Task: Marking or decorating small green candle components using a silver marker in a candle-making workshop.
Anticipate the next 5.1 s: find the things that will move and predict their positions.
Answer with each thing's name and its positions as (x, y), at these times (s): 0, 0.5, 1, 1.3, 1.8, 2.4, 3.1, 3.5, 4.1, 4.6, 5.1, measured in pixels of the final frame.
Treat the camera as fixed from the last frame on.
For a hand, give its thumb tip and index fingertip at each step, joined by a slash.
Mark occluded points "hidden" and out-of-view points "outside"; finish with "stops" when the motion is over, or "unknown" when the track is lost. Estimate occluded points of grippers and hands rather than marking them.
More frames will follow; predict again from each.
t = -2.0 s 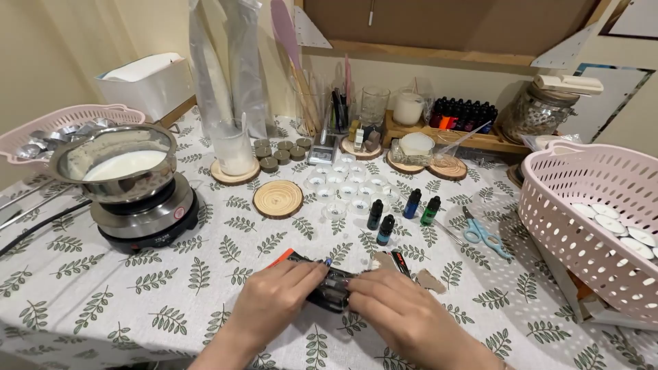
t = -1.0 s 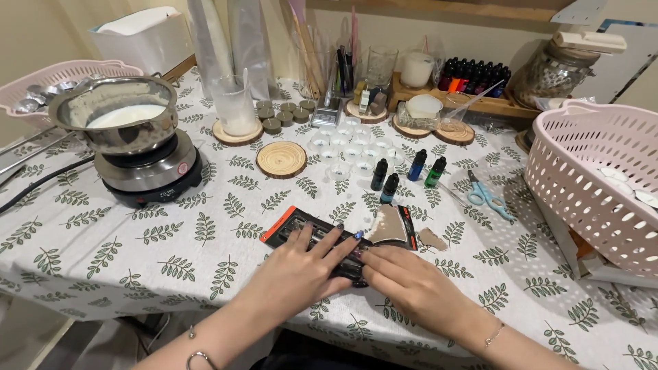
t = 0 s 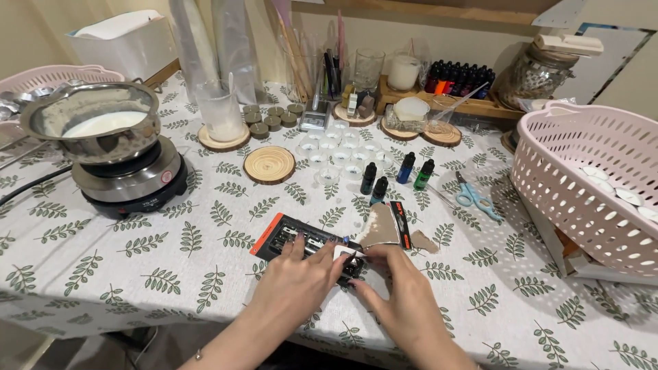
black and orange blister package: (306, 245) (303, 241) (303, 227) (290, 219) (270, 222) (221, 222) (186, 241) (212, 248) (388, 218) (383, 248) (375, 237)
black plastic blade tray: (319, 251) (329, 254) (325, 256) (323, 254) (323, 257) (316, 255) (313, 240) (310, 242) (309, 226) stops
large torn cardboard piece with black and orange edge: (387, 225) (387, 225) (387, 225) (387, 225) (387, 225) (387, 225) (387, 225) (387, 225) (399, 223) (407, 221) (423, 229)
left hand: (341, 262)/(326, 247) (334, 241)/(320, 246) (305, 219)/(305, 239) (279, 203)/(298, 220) (239, 204)/(275, 203) (163, 191)/(201, 186) (128, 214)/(143, 211) (143, 236)/(165, 220) (375, 232)/(386, 197) (357, 264)/(387, 230) (357, 249)/(383, 216)
right hand: (357, 284)/(372, 253) (355, 285)/(365, 249) (356, 287)/(357, 253) (356, 285)/(357, 251) (357, 286)/(357, 251) (356, 288)/(356, 252) (357, 268)/(363, 230) (344, 280)/(338, 236) (389, 239)/(385, 234) (396, 247)/(419, 211) (426, 248)/(433, 230)

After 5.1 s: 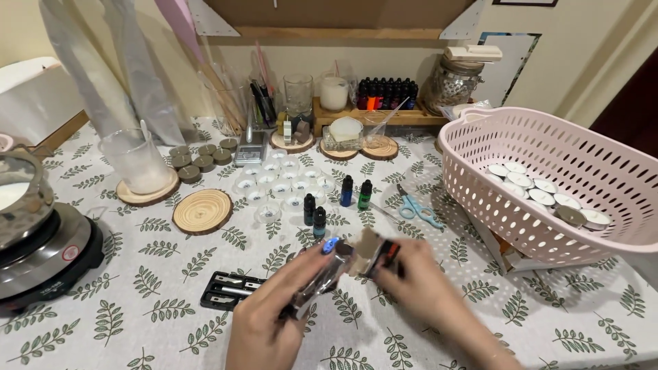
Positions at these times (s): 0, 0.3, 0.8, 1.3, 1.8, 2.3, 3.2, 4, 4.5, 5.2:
black and orange blister package: (321, 280) (315, 274) (325, 259) (335, 266) (312, 249) (417, 257) (378, 245) hidden hidden hidden
black plastic blade tray: (236, 293) (236, 293) (236, 293) (236, 293) (236, 293) (236, 293) (236, 293) (236, 293) (236, 293) (252, 256)
large torn cardboard piece with black and orange edge: (374, 254) (369, 248) (375, 277) (383, 278) (427, 244) (411, 212) hidden hidden hidden hidden
left hand: (304, 295)/(324, 257) (304, 293)/(320, 251) (312, 285)/(327, 237) (330, 285)/(339, 244) (330, 275)/(316, 227) (405, 276)/(440, 249) (385, 293)/(351, 212) (197, 226)/(176, 178) (193, 248)/(185, 213) (236, 277)/(217, 217)
right hand: (380, 272)/(384, 252) (387, 266)/(382, 262) (392, 300)/(398, 281) (399, 291)/(397, 278) (442, 286)/(437, 266) (445, 261)/(435, 249) (385, 256)/(383, 260) (340, 164)/(292, 166) (293, 206)/(276, 207) (291, 272)/(278, 234)

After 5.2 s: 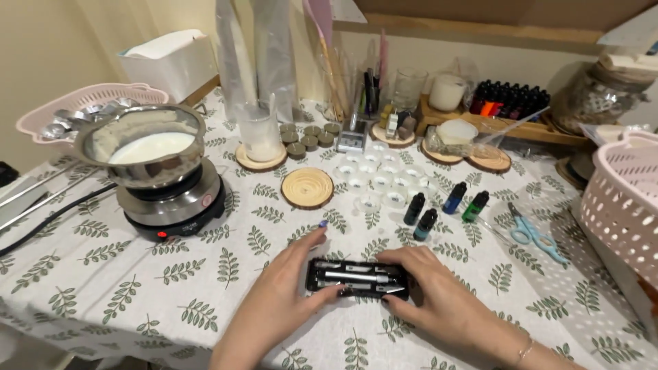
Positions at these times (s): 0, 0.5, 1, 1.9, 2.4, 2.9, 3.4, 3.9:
black plastic blade tray: (358, 280) (356, 301) (366, 322) (365, 322) (367, 316) (370, 326) stops
round wood slice coaster: (307, 187) (307, 200) (310, 260) (327, 266) stops
silver craft knife handle: (356, 276) (356, 276) (356, 276) (356, 276) (372, 292) (373, 304) (366, 298) (354, 300)
left hand: (334, 293)/(323, 229) (327, 223)/(290, 179) (320, 295)/(285, 212) (339, 333)/(346, 311) (370, 347)/(348, 291) (371, 356)/(349, 297) stops
right hand: (387, 303)/(377, 258) (385, 322)/(375, 278) (407, 333)/(384, 287) (405, 325)/(408, 315) (411, 320)/(406, 310) (417, 324)/(412, 311) (416, 323)/(407, 307) (412, 316)/(401, 311)

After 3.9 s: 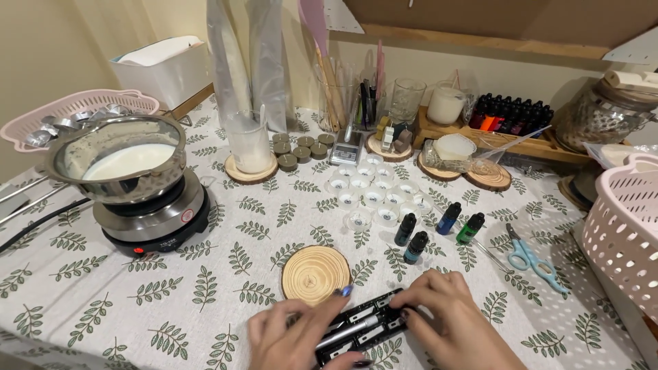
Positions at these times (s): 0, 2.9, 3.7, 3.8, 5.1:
black plastic blade tray: (360, 328) (363, 309) stops
silver craft knife handle: (352, 329) (481, 278) (354, 268) (353, 272) (341, 131)
left hand: (362, 359)/(337, 295) (375, 352)/(382, 319) (326, 293)/(320, 274) (326, 292)/(317, 275) (330, 191)/(325, 173)
right hand: (406, 318)/(395, 311) (438, 285)/(409, 286) (428, 273)/(415, 260) (429, 281)/(415, 271) (371, 77)/(365, 65)

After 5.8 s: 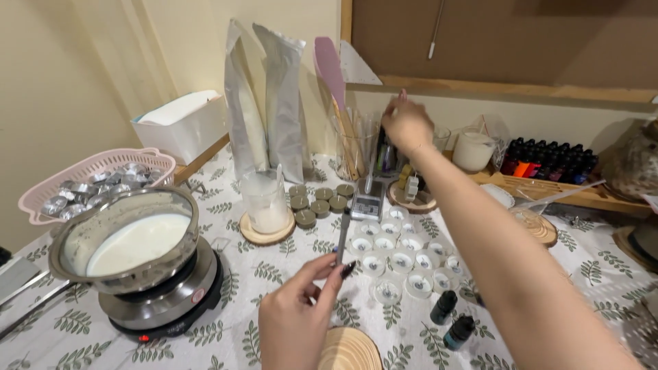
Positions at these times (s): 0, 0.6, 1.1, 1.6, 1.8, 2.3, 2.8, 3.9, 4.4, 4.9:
silver craft knife handle: (342, 238) (380, 350) outside outside outside outside outside outside outside outside
black tweezers: (385, 144) (572, 295) outside outside outside outside outside (417, 349) (439, 360) outside
left hand: (340, 271)/(332, 250) outside/(353, 354) outside outside outside outside outside outside outside outside
right hand: (386, 121)/(388, 117) (575, 301)/(555, 280) outside outside outside outside outside outside/(394, 353) outside/(418, 364) outside

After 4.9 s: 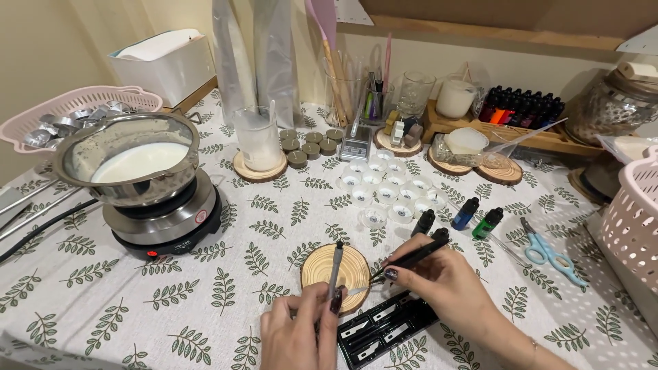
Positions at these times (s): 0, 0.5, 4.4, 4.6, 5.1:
silver craft knife handle: (335, 271) (341, 274) (330, 332) (326, 324) (330, 321)
black tweezers: (411, 257) (428, 249) (458, 253) (449, 254) (419, 260)
left hand: (331, 310)/(328, 284) (327, 310)/(324, 289) (323, 328)/(331, 328) (326, 311)/(330, 276) (333, 318)/(343, 281)
right hand: (395, 275)/(391, 267) (410, 267)/(401, 264) (437, 251)/(409, 263) (446, 240)/(414, 259) (401, 264)/(397, 264)

